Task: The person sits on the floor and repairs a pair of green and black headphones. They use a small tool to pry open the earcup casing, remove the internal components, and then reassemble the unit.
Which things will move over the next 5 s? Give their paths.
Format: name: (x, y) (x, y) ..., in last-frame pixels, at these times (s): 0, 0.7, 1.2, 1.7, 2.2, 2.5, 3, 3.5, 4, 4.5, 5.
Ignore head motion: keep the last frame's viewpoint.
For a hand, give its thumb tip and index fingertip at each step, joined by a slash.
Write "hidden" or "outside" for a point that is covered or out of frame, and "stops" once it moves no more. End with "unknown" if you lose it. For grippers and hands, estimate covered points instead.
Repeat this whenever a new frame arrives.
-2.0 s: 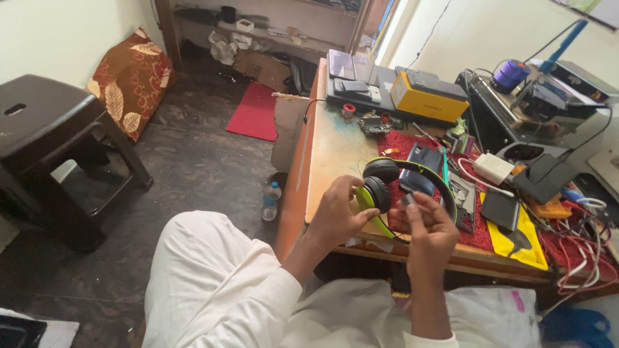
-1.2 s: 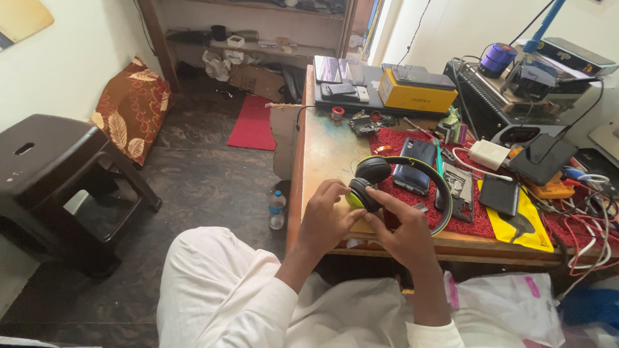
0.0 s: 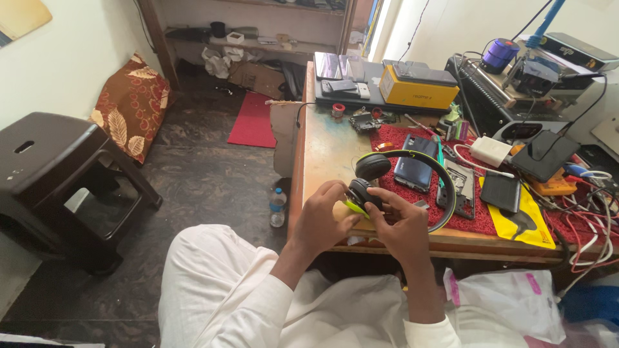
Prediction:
green and black headphones: (401, 189) (400, 189) (400, 188) (400, 188) (399, 191) (385, 185) (412, 146) (311, 233) (285, 304) (279, 301) (274, 302)
left hand: (357, 216)/(346, 195) (361, 211)/(347, 194) (356, 201)/(348, 193) (352, 201)/(349, 187) (355, 197)/(350, 171) (359, 202)/(357, 168) (391, 165)/(389, 112) (381, 225)/(375, 165) (321, 296)/(310, 254) (316, 298)/(307, 251) (310, 294)/(307, 255)
right hand: (368, 206)/(371, 187) (370, 207)/(372, 188) (369, 205)/(371, 186) (368, 203)/(371, 183) (380, 197)/(382, 179) (395, 181)/(395, 166) (415, 162)/(440, 122) (391, 215)/(360, 195) (319, 280)/(314, 263) stops

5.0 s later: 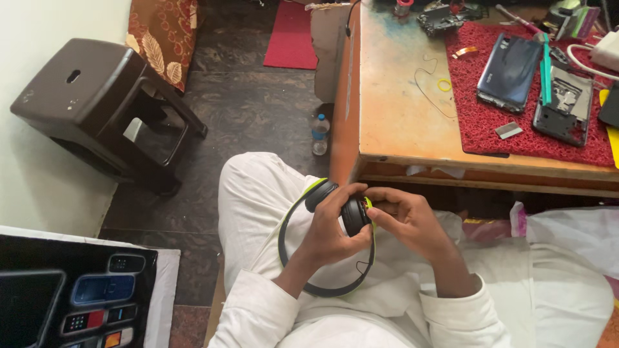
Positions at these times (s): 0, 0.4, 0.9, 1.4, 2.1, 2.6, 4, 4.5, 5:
green and black headphones: (327, 234) (324, 233) (324, 233) (327, 233) (325, 236) (325, 237) (331, 244) stops
left hand: (367, 227)/(363, 187) (365, 225)/(360, 190) (362, 224)/(358, 191) (363, 225)/(358, 193) (364, 227)/(360, 193) (364, 229)/(360, 199) (368, 252)/(372, 212) (367, 262)/(376, 220) (366, 256)/(375, 211)
right hand: (371, 214)/(364, 194) (371, 231)/(362, 195) (417, 239)/(417, 213) (442, 223)/(452, 200) (431, 233)/(435, 214) (369, 234)/(364, 196) (380, 260)/(375, 215) (379, 271)/(381, 228) (373, 262)/(373, 222)

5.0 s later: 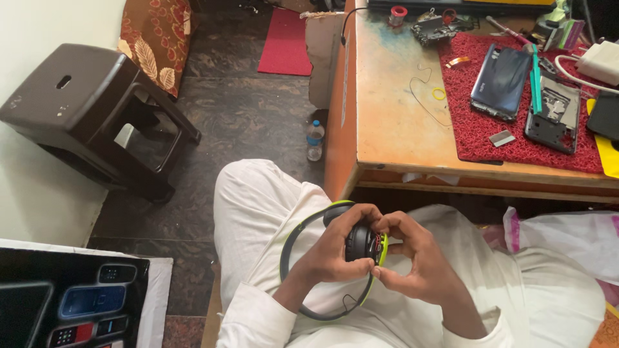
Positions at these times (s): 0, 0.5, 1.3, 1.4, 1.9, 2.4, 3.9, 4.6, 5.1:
green and black headphones: (334, 257) (333, 254) (332, 253) (333, 253) (333, 254) (348, 249) (332, 249) (320, 254) (328, 258)
left hand: (369, 265)/(377, 219) (370, 265)/(382, 210) (368, 265)/(385, 211) (367, 265)/(385, 211) (367, 264)/(386, 209) (375, 218)/(365, 177) (370, 236)/(367, 194) (355, 230)/(352, 201) (368, 258)/(361, 199)
right hand: (376, 271)/(375, 230) (381, 267)/(373, 223) (384, 266)/(376, 220) (385, 266)/(375, 221) (385, 266)/(377, 219) (393, 238)/(389, 201) (386, 233)/(387, 208) (370, 240)/(368, 207) (377, 270)/(368, 219)

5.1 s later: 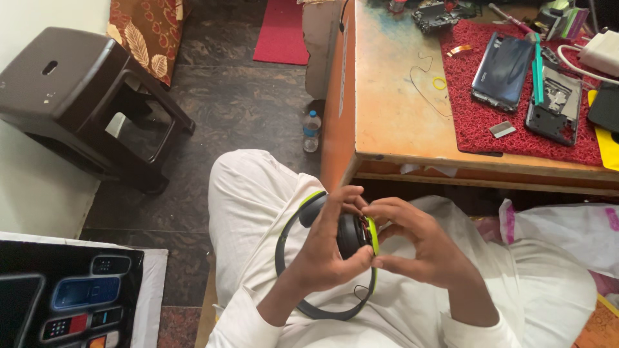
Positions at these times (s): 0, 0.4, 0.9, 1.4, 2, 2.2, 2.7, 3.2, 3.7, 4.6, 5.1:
green and black headphones: (326, 251) (329, 253) (334, 253) (333, 248) (333, 246) (335, 248) (335, 247) (325, 240) (323, 240) (334, 236) (336, 217)
left hand: (366, 252)/(360, 192) (368, 269)/(365, 204) (368, 273)/(375, 209) (366, 283)/(375, 222) (359, 280)/(373, 225) (359, 280)/(372, 227) (355, 278)/(369, 228) (370, 233)/(368, 196) (363, 228)/(357, 197) (376, 261)/(361, 207) (376, 255)/(361, 197)
right hand: (375, 263)/(366, 212) (382, 281)/(382, 230) (385, 288)/(399, 240) (384, 298)/(407, 252) (382, 303)/(413, 259) (381, 306)/(415, 260) (382, 304)/(417, 263) (379, 269)/(380, 221) (373, 258)/(363, 241) (376, 240)/(373, 212) (382, 241)/(385, 189)

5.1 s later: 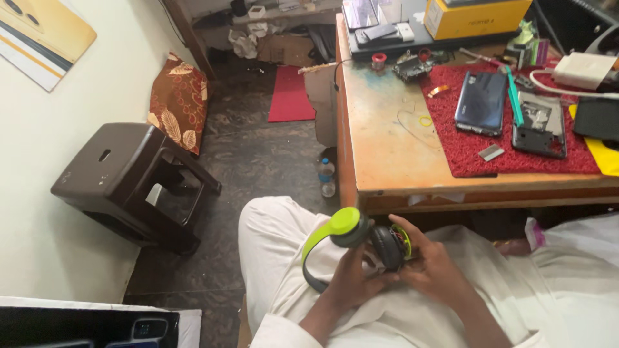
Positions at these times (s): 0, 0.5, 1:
green and black headphones: (354, 247) (352, 249) (355, 263)
left hand: (397, 281)/(374, 226) (396, 281)/(372, 236) (317, 254)/(319, 222)
right hand: (402, 267)/(396, 216) (388, 280)/(387, 235) (396, 281)/(380, 262)

